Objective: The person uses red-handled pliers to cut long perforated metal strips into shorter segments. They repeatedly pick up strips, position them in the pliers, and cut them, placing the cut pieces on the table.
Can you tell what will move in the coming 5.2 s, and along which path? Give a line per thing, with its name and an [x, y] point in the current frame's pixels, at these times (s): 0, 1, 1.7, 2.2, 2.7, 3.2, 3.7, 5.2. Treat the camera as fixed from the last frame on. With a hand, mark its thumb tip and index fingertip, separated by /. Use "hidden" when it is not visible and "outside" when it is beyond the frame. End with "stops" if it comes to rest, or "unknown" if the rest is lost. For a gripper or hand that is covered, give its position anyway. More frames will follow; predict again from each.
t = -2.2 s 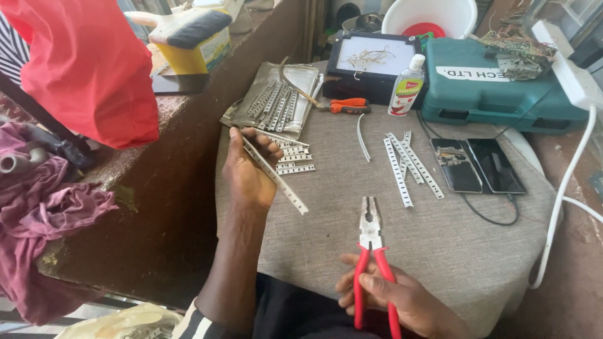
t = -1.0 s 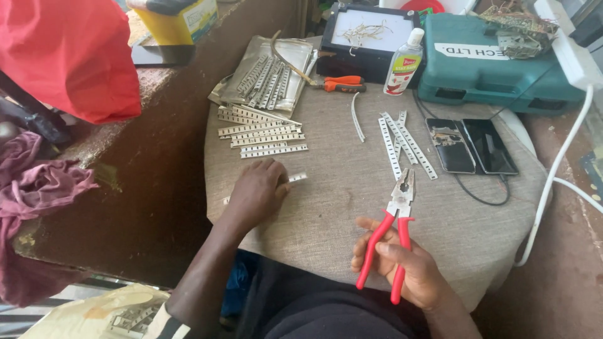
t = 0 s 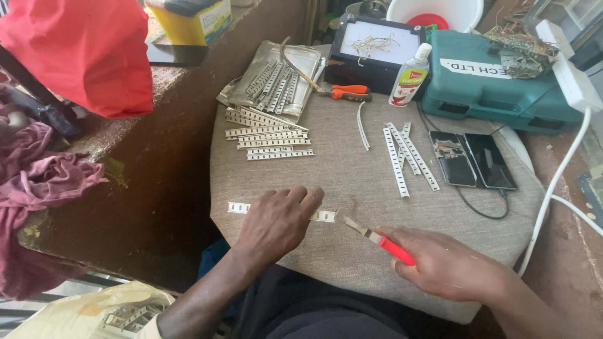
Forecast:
red-handled pliers: [379, 239] [377, 220] [373, 219] [373, 222] [373, 226] [381, 219] [382, 220] [396, 215]
perforated metal strip: [281, 212] [288, 211] [290, 214] [289, 212] [289, 212] [268, 196] [281, 162] [274, 160]
left hand: [305, 202]/[313, 194] [311, 219]/[302, 218] [313, 218]/[304, 217] [314, 217]/[304, 217] [314, 219]/[302, 220] [295, 197]/[283, 197] [288, 172]/[284, 167] [329, 194]/[327, 179]
right hand: [393, 263]/[376, 229] [397, 230]/[385, 207] [398, 218]/[384, 197] [394, 229]/[393, 219] [395, 235]/[389, 224] [392, 235]/[392, 199] [396, 231]/[394, 201] [403, 221]/[409, 203]

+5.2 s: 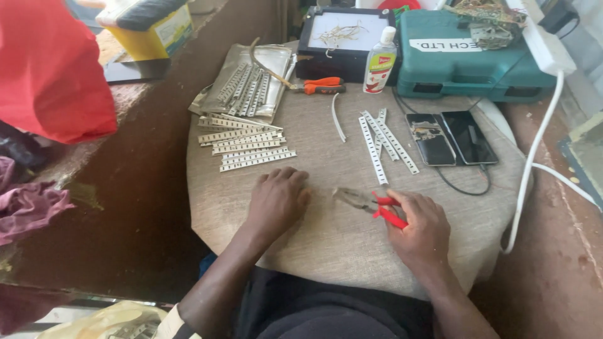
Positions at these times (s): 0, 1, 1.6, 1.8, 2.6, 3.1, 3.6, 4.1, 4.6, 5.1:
red-handled pliers: [377, 206] [424, 194] [373, 218] [363, 216] [352, 217] [349, 220] [347, 211] [340, 206] [340, 207] [340, 213]
long perforated metal strip: [373, 151] [313, 194] [255, 212] [251, 219] [246, 226] [249, 229] [255, 222] stops
left hand: [309, 193]/[307, 178] [324, 200]/[321, 195] [290, 220]/[273, 212] [286, 229]/[270, 222] [283, 237]/[268, 228] [285, 237]/[272, 233] [289, 233]/[275, 225] [298, 220]/[277, 221] [297, 222]/[276, 222] [303, 236]/[276, 227]
right hand: [385, 211]/[388, 192] [413, 194]/[431, 200] [373, 233]/[369, 216] [368, 232]/[369, 226] [363, 229]/[375, 216] [359, 230]/[370, 217] [348, 225]/[361, 191] [336, 216]/[365, 200] [344, 213]/[353, 181] [347, 213]/[343, 180]

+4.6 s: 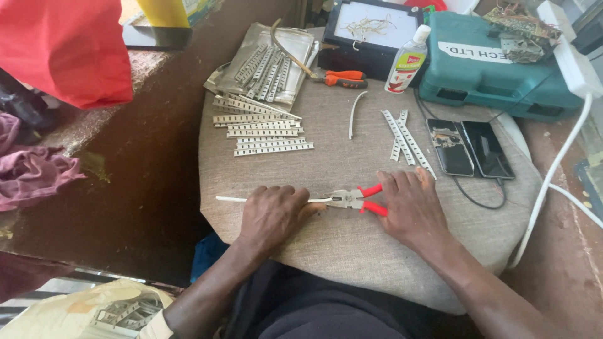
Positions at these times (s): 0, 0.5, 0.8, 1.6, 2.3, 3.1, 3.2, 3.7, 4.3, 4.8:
red-handled pliers: [362, 199] [362, 204] [363, 205] [363, 207] [366, 209] [365, 213] [366, 212] [365, 212] [367, 211] [370, 213]
left hand: [321, 209]/[297, 207] [326, 224]/[296, 212] [325, 222]/[292, 215] [322, 217]/[291, 218] [322, 212]/[295, 211] [322, 212]/[293, 211] [324, 210]/[296, 210] [324, 216]/[293, 207] [304, 206]/[292, 206] [303, 208]/[294, 206]
right hand: [365, 205]/[378, 174] [369, 205]/[368, 172] [372, 205]/[374, 180] [369, 213]/[379, 193] [371, 210]/[387, 210] [370, 217]/[388, 214] [368, 218]/[385, 210] [370, 217]/[382, 194] [373, 217]/[387, 206] [373, 218]/[382, 201]

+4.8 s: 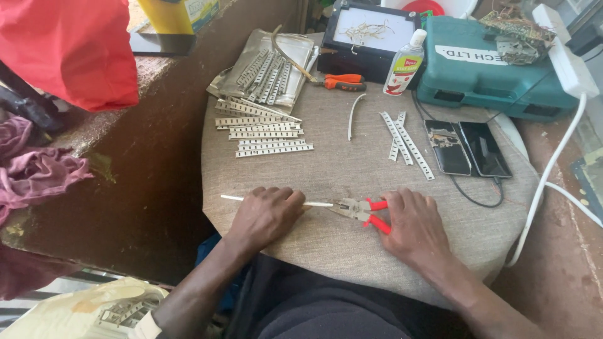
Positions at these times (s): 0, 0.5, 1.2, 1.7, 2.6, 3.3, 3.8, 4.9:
red-handled pliers: [369, 212] [393, 205] [344, 235] [334, 238] [332, 232] [326, 232] [335, 235] [330, 253]
long perforated metal strip: [277, 202] [256, 174] [258, 165] [266, 170] [268, 171] [266, 167] [267, 160] [291, 164]
left hand: [303, 207]/[294, 205] [236, 139]/[251, 132] [203, 130]/[229, 132] [225, 137]/[249, 139] [214, 118]/[248, 136] [211, 117]/[244, 140] [206, 104]/[251, 130] [250, 104]/[283, 130]
right hand: [372, 217]/[381, 200] [378, 218]/[376, 216] [341, 262]/[352, 265] [331, 262]/[351, 266] [328, 248]/[341, 233] [319, 244]/[330, 227] [325, 255]/[332, 249] [339, 275]/[301, 275]

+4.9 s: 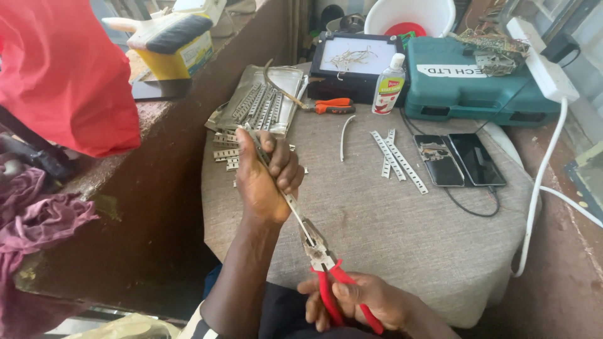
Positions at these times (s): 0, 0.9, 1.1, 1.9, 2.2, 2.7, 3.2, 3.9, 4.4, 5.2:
red-handled pliers: [326, 267] [329, 278] [333, 277] [338, 271] [338, 261] [358, 272] [363, 261] [338, 272] [335, 271] [336, 277]
long perforated metal strip: [280, 184] [280, 194] [273, 195] [258, 196] [283, 174] [256, 188] [261, 186] [283, 185] [285, 186] [292, 187]
left hand: [237, 133]/[270, 153] [243, 134]/[278, 161] [243, 136]/[280, 169] [250, 131]/[282, 171] [281, 131]/[310, 151] [222, 160]/[251, 153] [208, 152]/[241, 167] [230, 138]/[260, 163] [235, 140]/[263, 168] [247, 138]/[272, 170]
right hand: [335, 288]/[300, 291] [329, 297]/[320, 308] [331, 294]/[325, 310] [337, 295]/[326, 303] [337, 302]/[309, 281] [351, 308]/[332, 271] [361, 302]/[339, 267] [346, 312]/[322, 298] [340, 309]/[315, 284] [336, 309]/[327, 306]

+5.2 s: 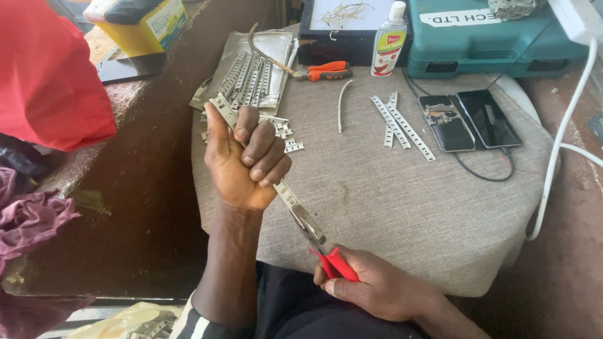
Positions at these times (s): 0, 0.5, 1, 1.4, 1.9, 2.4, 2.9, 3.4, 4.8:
red-handled pliers: [328, 253] [326, 264] [314, 275] [359, 264] [359, 254] [362, 248] [413, 185] [413, 190] [368, 208]
long perforated metal strip: [264, 162] [255, 168] [193, 193] [223, 138] [242, 153] [238, 151] [235, 157] stops
curved perforated metal strip: [340, 105] [340, 105] [340, 105] [340, 105] [340, 105] [340, 105] [333, 99] [316, 127] [266, 176]
left hand: [206, 109]/[240, 144] [207, 125]/[253, 147] [107, 150]/[169, 157] [167, 132]/[188, 119] [225, 150]/[204, 129] [263, 158]/[263, 131] [345, 97]/[323, 94] [307, 146]/[311, 135] [259, 151]/[265, 159]
right hand: [328, 286]/[319, 283] [313, 288]/[329, 294] [319, 309]/[290, 258] [366, 297]/[356, 293] [364, 285]/[354, 286] [368, 281]/[343, 256] [396, 225]/[393, 184] [401, 219]/[391, 187] [355, 251]/[351, 217]

